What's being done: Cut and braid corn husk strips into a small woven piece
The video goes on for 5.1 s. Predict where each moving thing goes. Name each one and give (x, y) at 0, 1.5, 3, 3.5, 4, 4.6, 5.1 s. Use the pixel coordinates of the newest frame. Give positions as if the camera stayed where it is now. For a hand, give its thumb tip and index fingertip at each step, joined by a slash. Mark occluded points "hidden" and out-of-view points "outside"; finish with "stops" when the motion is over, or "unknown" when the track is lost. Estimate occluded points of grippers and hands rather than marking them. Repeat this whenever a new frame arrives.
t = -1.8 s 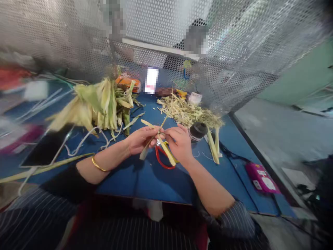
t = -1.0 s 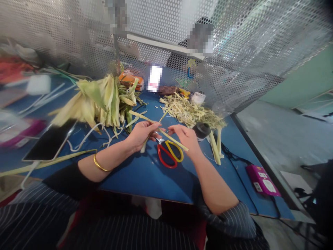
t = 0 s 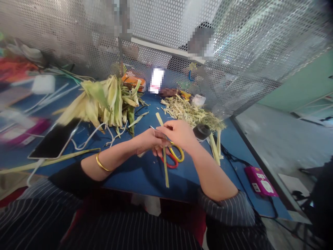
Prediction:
small cross-shaped woven corn husk piece: (163, 136) (161, 130) (160, 130) (160, 130) (164, 134) (158, 129) (166, 135)
left hand: (171, 143)/(170, 146) (159, 128)/(162, 136) (163, 127)/(166, 127) (164, 130)/(166, 130) (168, 136)/(170, 135) (162, 130)/(161, 130) (167, 137)/(170, 139)
right hand: (158, 129)/(164, 135) (165, 136)/(164, 128) (165, 138)/(163, 136) (154, 145)/(150, 144) (167, 132)/(168, 134) (164, 140)/(158, 137) (168, 133)/(170, 135)

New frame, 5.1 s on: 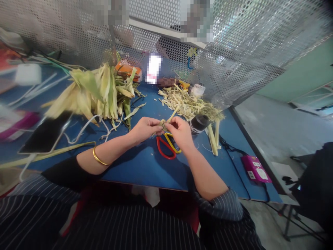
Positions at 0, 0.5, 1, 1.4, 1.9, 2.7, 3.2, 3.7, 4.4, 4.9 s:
small cross-shaped woven corn husk piece: (163, 126) (158, 119) (157, 118) (158, 119) (160, 121) (164, 127) (167, 138) (166, 135) (166, 128) (158, 113)
left hand: (164, 128)/(167, 130) (161, 121)/(160, 123) (161, 120)/(160, 122) (161, 120)/(160, 121) (162, 123)/(160, 123) (160, 128)/(163, 127) (164, 145)/(165, 149) (170, 142)/(161, 147) (167, 131)/(163, 137) (160, 116)/(161, 119)
right hand: (165, 124)/(168, 126) (167, 123)/(165, 122) (160, 128)/(158, 131) (177, 118)/(173, 118) (170, 121)/(167, 121) (168, 123)/(165, 122) (169, 122)/(169, 127) (168, 120)/(169, 125) (172, 118)/(171, 123) (158, 131)/(157, 132)

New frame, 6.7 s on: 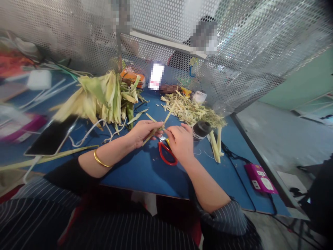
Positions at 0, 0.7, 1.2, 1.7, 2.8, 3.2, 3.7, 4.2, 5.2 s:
small cross-shaped woven corn husk piece: (162, 126) (165, 133) (167, 136) (169, 138) (166, 133) (170, 141) (162, 119) (165, 124) (160, 126)
left hand: (163, 122)/(163, 128) (169, 130)/(165, 137) (170, 135)/(168, 140) (174, 144)/(168, 152) (169, 129)/(169, 138) (172, 141)/(169, 147) (162, 122)/(166, 121) (165, 127)/(169, 124) (163, 124)/(163, 128)
right hand: (167, 131)/(166, 134) (169, 127)/(172, 133) (174, 125)/(174, 133) (166, 132)/(168, 137) (176, 122)/(173, 127) (171, 126)/(170, 132) (183, 124)/(179, 129) (162, 135)/(162, 142) (165, 134)/(165, 141)

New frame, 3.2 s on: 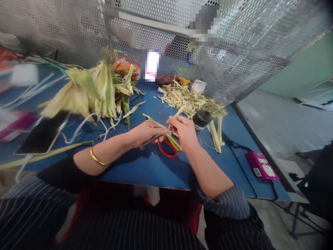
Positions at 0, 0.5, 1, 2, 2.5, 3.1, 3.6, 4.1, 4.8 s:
small cross-shaped woven corn husk piece: (168, 132) (158, 109) (162, 115) (157, 117) (164, 126) (162, 133) (166, 135) (163, 125) (161, 128)
left hand: (170, 132)/(166, 139) (158, 112)/(163, 112) (162, 118)/(166, 115) (160, 115)/(160, 119) (168, 124)/(156, 133) (167, 137)/(158, 142) (169, 141)/(159, 144) (167, 121)/(163, 131) (165, 127)/(166, 132)
right hand: (169, 117)/(168, 124) (181, 113)/(177, 119) (159, 127)/(159, 134) (163, 125)/(163, 133) (168, 119)/(169, 125) (160, 127)/(160, 129) (162, 124)/(164, 128) (169, 117)/(166, 120) (180, 113)/(178, 116)

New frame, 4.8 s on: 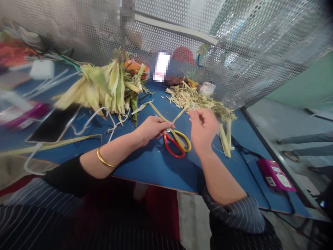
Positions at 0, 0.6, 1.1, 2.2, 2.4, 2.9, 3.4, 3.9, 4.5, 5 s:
small cross-shaped woven corn husk piece: (170, 126) (173, 133) (172, 128) (169, 114) (169, 114) (167, 112) (166, 118) (166, 118) (170, 124) (171, 127)
left hand: (174, 125)/(174, 130) (177, 141)/(170, 148) (176, 125)/(170, 136) (170, 118)/(173, 116) (171, 118)/(173, 116) (167, 115)/(171, 112) (169, 114)/(171, 120) (170, 118)/(168, 121) (174, 123)/(168, 131) (174, 126)/(174, 133)
right hand: (191, 111)/(188, 114) (172, 121)/(171, 128) (177, 115)/(175, 121) (166, 123)/(165, 126) (167, 123)/(165, 124) (168, 125)/(170, 128) (170, 124)/(170, 132) (169, 127)/(170, 134) (179, 117)/(177, 119) (180, 114)/(177, 119)

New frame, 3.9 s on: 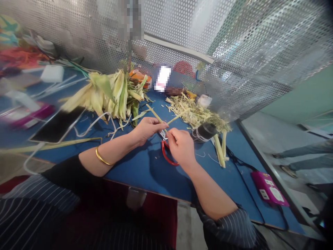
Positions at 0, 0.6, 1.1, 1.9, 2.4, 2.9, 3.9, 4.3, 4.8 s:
small cross-shaped woven corn husk piece: (165, 126) (169, 131) (170, 134) (171, 140) (164, 126) (168, 123) (165, 125) (171, 120) (172, 125)
left hand: (169, 126)/(167, 129) (172, 131)/(167, 138) (173, 134)/(172, 140) (172, 143)/(165, 148) (168, 125)/(167, 129) (169, 125)/(172, 125) (169, 126)/(168, 127) (168, 127)/(172, 121) (163, 129)/(167, 127)
right hand: (168, 134)/(169, 141) (177, 125)/(175, 127) (179, 123)/(176, 127) (171, 128)/(169, 132) (169, 132)/(171, 138) (163, 133)/(161, 139) (170, 134)/(168, 138) (185, 128)/(178, 125) (189, 125)/(179, 123)

